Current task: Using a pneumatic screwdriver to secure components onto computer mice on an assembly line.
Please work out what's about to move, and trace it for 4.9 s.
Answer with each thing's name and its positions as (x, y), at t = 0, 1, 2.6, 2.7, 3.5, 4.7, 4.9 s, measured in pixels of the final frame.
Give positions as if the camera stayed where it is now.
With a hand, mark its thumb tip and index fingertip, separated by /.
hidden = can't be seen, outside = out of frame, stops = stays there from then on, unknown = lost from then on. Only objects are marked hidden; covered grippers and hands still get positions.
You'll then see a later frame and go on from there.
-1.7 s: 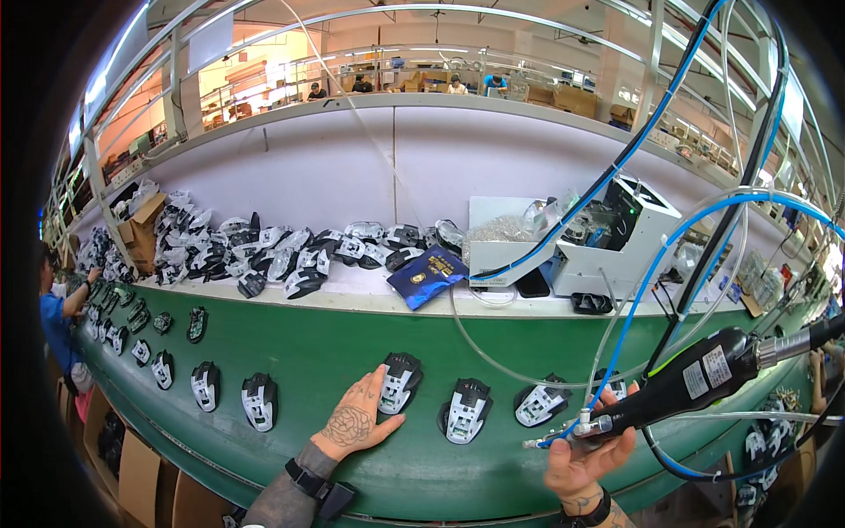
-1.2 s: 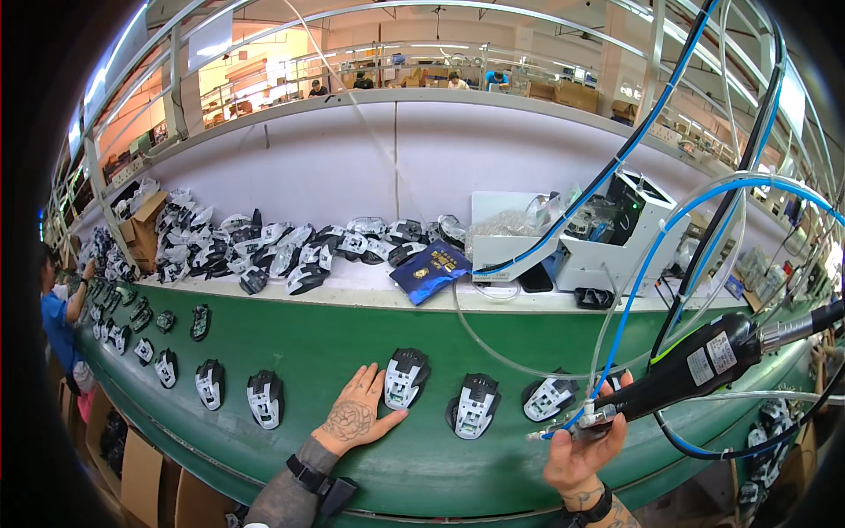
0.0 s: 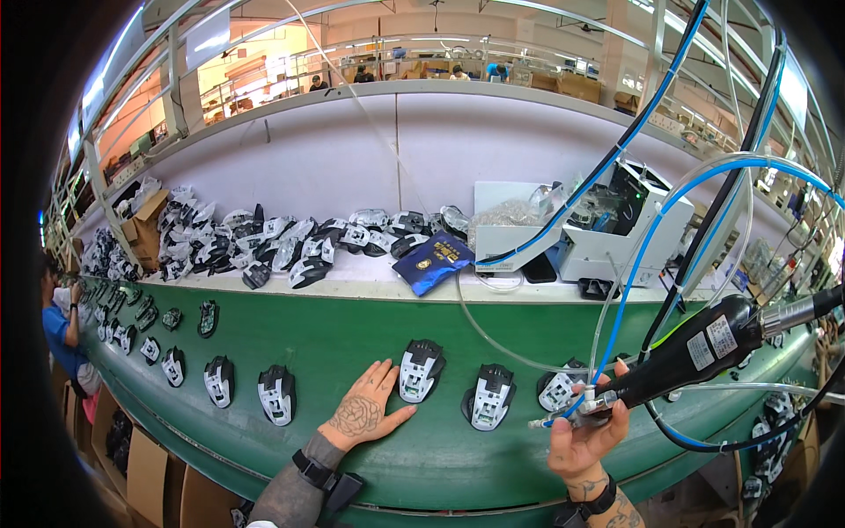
black pneumatic screwdriver: (687, 356) (692, 357) (655, 339) (653, 339) (657, 378) (717, 449) (717, 449)
left hand: (413, 411)/(395, 368) (416, 417)/(402, 374) (414, 414)/(417, 380) (412, 415)/(414, 380) (441, 420)/(435, 383) (432, 428)/(433, 393) (426, 430)/(427, 395)
right hand: (556, 423)/(617, 400) (560, 424)/(623, 401) (535, 420)/(584, 396) (534, 421)/(581, 396) (596, 403)/(649, 379) outside outside

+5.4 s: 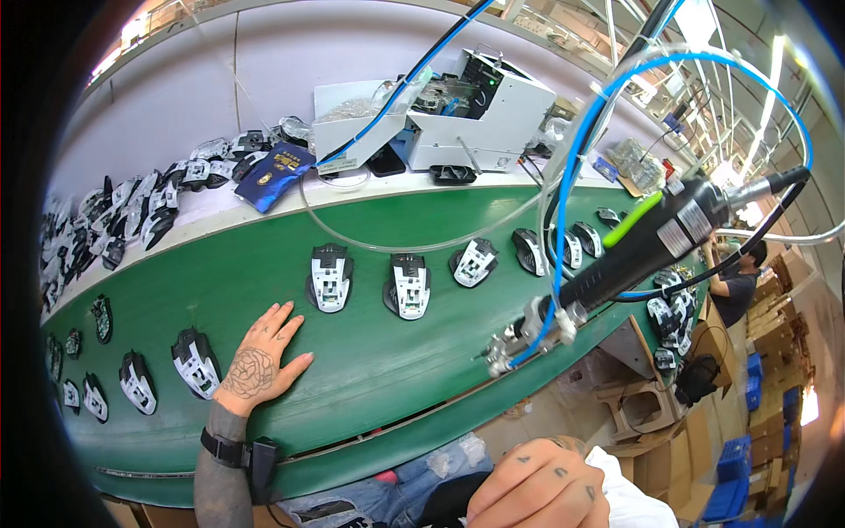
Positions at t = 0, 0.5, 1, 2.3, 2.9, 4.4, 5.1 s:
black and white mouse shell: (197, 363) (197, 363) (197, 363) (197, 363) (197, 363) (197, 363) (202, 347)
small brown stick-like piece: hidden (537, 315) (457, 90) hidden hidden hidden hidden
right hand: outside (536, 330)/(537, 328) (460, 96)/(461, 101) (416, 179)/(415, 174) unknown

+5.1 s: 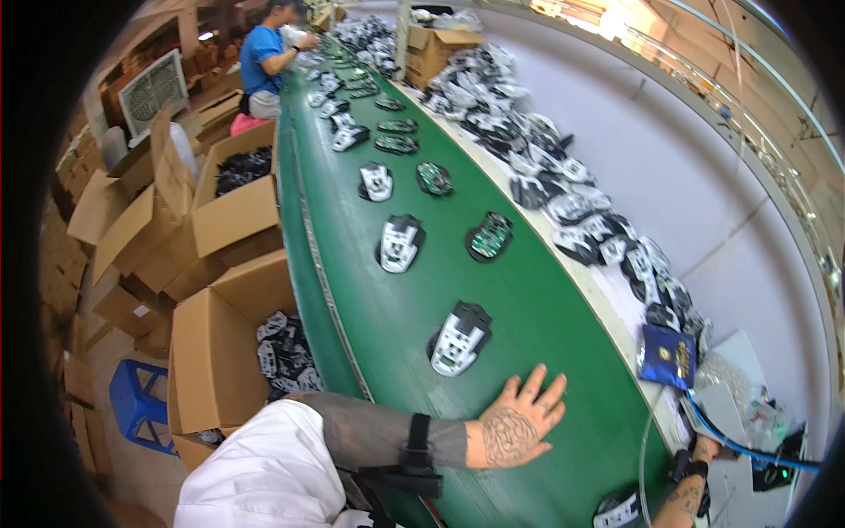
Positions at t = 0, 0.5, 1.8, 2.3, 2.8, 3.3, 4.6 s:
black and white mouse shell: (526, 407) (537, 338) (616, 401) (585, 513) (587, 521) (585, 527) (581, 492)
black mouse base with green circuit board: (490, 236) (490, 236) (625, 397) (580, 496) (577, 505) (575, 512) (576, 485)
left hand: (545, 442)/(559, 401) (557, 343)/(554, 314) (629, 353)/(638, 356) (595, 459)/(613, 454) (590, 478)/(614, 467) (587, 486)/(613, 471) (593, 459)/(607, 440)
right hand: (699, 424)/(710, 429) (686, 510)/(693, 504) unknown

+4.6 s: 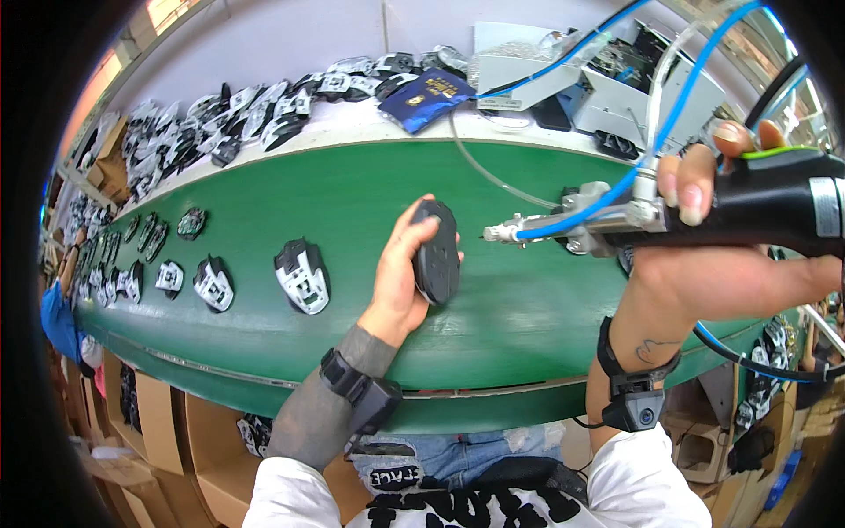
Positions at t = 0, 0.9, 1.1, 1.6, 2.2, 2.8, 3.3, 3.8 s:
black pneumatic screwdriver: (746, 207) (727, 232) (717, 213) (732, 232) (729, 230) (721, 201) (724, 193) (723, 194)
black and white mouse shell: (433, 252) (416, 246) (414, 246) (424, 249) (439, 248) (449, 252) stops
black and white mouse shell: (302, 276) (302, 276) (302, 276) (302, 276) (302, 276) (338, 268) (213, 211) (245, 207)
black mouse base with green circuit board: (440, 252) (420, 244) (418, 245) (428, 248) (443, 246) hidden hidden hidden
black mouse base with green circuit board: (193, 222) (193, 222) (193, 222) (193, 222) (193, 222) (193, 222) (193, 222) (235, 224)
left hand: (428, 221)/(436, 198) (391, 216)/(411, 188) (395, 216)/(406, 193) (407, 217)/(425, 199) (416, 219)/(437, 202) (364, 270)/(333, 227) (209, 237)/(213, 191) (260, 215)/(258, 183)
right hand: (819, 333)/(769, 113) (826, 341)/(749, 109) (834, 319)/(726, 86) unknown

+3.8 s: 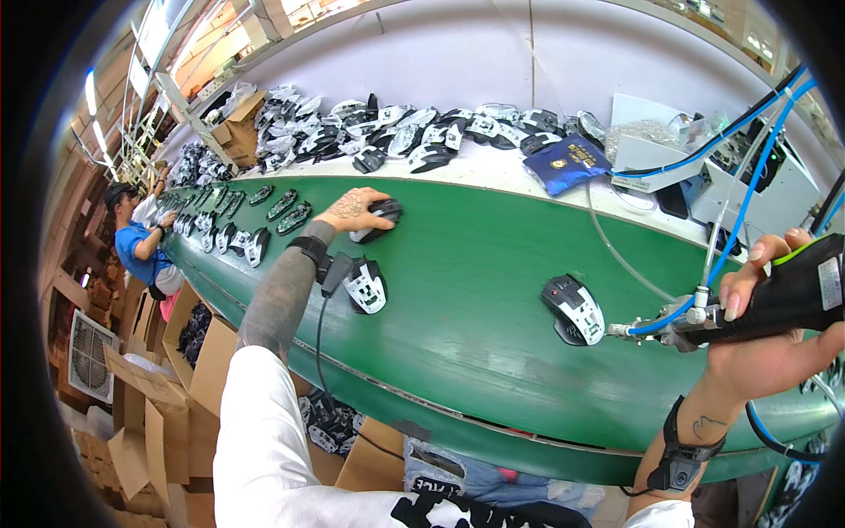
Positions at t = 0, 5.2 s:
black pneumatic screwdriver: (786, 297) (823, 281)
black and white mouse shell: (378, 215) (577, 315)

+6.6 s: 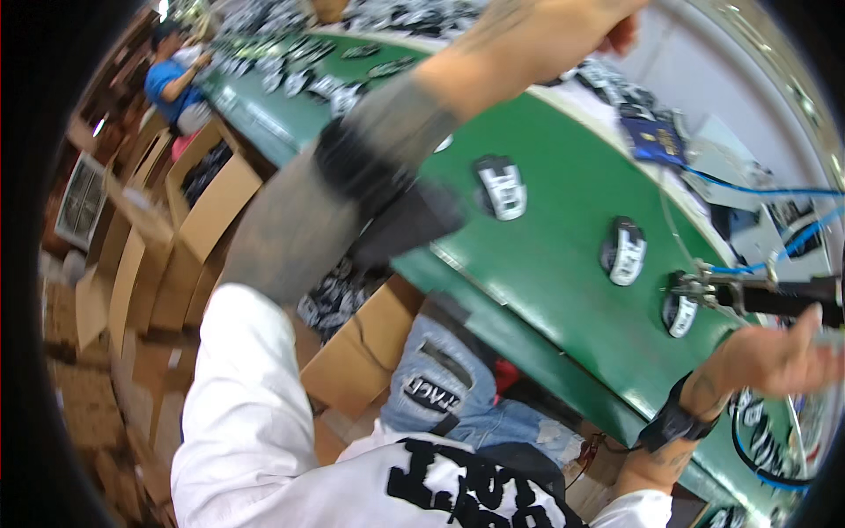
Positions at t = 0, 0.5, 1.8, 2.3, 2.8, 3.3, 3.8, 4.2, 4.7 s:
black pneumatic screwdriver: (799, 300) (804, 339) (804, 339) (804, 339) (804, 339) (804, 339) (804, 339) (804, 339) (807, 362)
black and white mouse shell: (500, 187) (500, 187) (500, 187) (500, 187) (500, 187) (500, 187) (500, 187) (518, 202) (425, 85)
left hand: outside/(629, 41) outside (291, 277)/(290, 274) (373, 414)/(377, 407) (344, 407)/(344, 405) (274, 439)/(272, 441) (298, 97)/(293, 98) (553, 233)/(536, 194) (410, 115)/(429, 69)
right hand: (805, 331)/(835, 336) (366, 385)/(373, 379) (496, 456)/(489, 432) (586, 467)/(576, 473) (572, 468)/(562, 473) (569, 499)/(560, 506) (586, 504)/(589, 506) (742, 482)/(756, 470) (749, 384)/(764, 362)

